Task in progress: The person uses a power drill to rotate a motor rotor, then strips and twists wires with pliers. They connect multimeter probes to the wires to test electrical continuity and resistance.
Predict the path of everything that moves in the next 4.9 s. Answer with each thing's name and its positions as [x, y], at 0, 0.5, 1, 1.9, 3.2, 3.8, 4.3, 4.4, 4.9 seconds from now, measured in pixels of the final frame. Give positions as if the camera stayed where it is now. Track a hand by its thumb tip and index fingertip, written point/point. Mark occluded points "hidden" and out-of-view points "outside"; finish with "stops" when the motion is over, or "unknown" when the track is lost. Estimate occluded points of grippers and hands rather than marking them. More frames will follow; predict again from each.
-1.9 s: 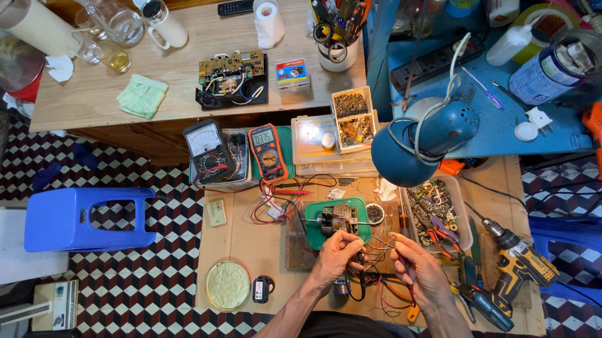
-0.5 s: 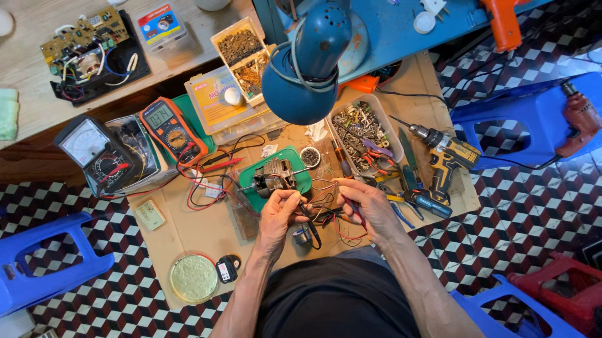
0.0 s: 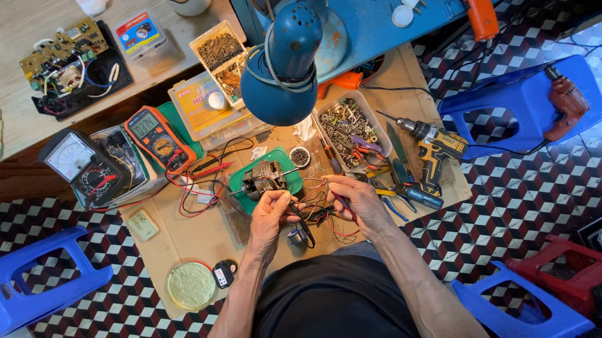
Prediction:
black multimeter probe: [301, 220] [298, 217] [298, 218] [299, 219] [295, 216] [292, 211] stops
red multimeter probe: [344, 204] [345, 204] [344, 205] [343, 204] [369, 211] hidden hidden hidden hidden
left hand: [284, 195]/[288, 194] [283, 195]/[287, 193] [281, 195]/[285, 193] [281, 196]/[285, 195] [272, 194]/[276, 192] [266, 189]/[270, 187] stops
right hand: [334, 185]/[325, 178] [334, 185]/[325, 177] [333, 185]/[325, 178] [334, 184]/[324, 175] [353, 185]/[348, 193] [364, 215]/[366, 225] [352, 241]/[354, 242] [355, 239]/[355, 240] [349, 239]/[354, 243]

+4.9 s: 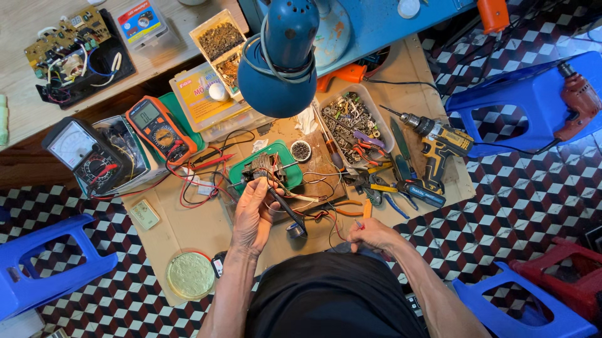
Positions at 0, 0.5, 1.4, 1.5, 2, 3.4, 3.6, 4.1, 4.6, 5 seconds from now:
black multimeter probe: [285, 206] [286, 200] [303, 208] [301, 207] [298, 210] [296, 206] [297, 206] [298, 207] [300, 211] [299, 212]
red multimeter probe: hidden hidden [338, 185] [328, 184] [324, 187] [319, 198] [320, 198] [323, 198] [329, 198] [331, 197]
bunch of thin motor lead wires: [307, 192] [307, 189] [306, 185] [302, 185] [297, 186] [297, 183] [297, 184] [298, 184] [305, 185] [305, 186]
left hand: [260, 183]/[265, 181] [260, 178]/[266, 175] [282, 186]/[288, 185] stops
right hand: [348, 235]/[353, 239] [348, 237]/[358, 250] [315, 190]/[317, 188] [308, 191]/[310, 188] [303, 188]/[304, 188] [308, 179]/[303, 170] [309, 176]/[303, 171] [314, 176]/[308, 170] [321, 179]/[315, 171] [323, 182]/[319, 173]

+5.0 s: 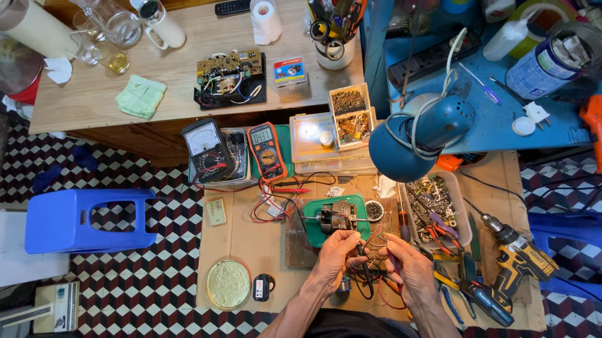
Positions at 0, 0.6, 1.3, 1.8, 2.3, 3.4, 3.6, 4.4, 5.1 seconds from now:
black multimeter probe: [364, 264] [353, 265] [364, 268] [370, 271] [371, 272] [376, 271] [378, 272] [357, 267] [360, 268]
red multimeter probe: [394, 262] [391, 273] [401, 264] [402, 272] [397, 265] [399, 261] [402, 264] [426, 255] [409, 267]
left hand: [355, 234]/[356, 235] [350, 238]/[351, 238] [359, 237]/[359, 236] [367, 240]/[366, 239] [370, 241]/[368, 240] [376, 243]/[373, 242] [377, 243]/[375, 243] [343, 237]/[344, 234] [355, 240]/[355, 239]
right hand: [392, 245]/[387, 235] [390, 255]/[385, 244] [398, 246]/[391, 236] [393, 248]/[384, 234] [387, 243]/[377, 234] [393, 243]/[385, 232] [394, 245]/[386, 234] [425, 236]/[414, 223] [398, 246]/[384, 240]

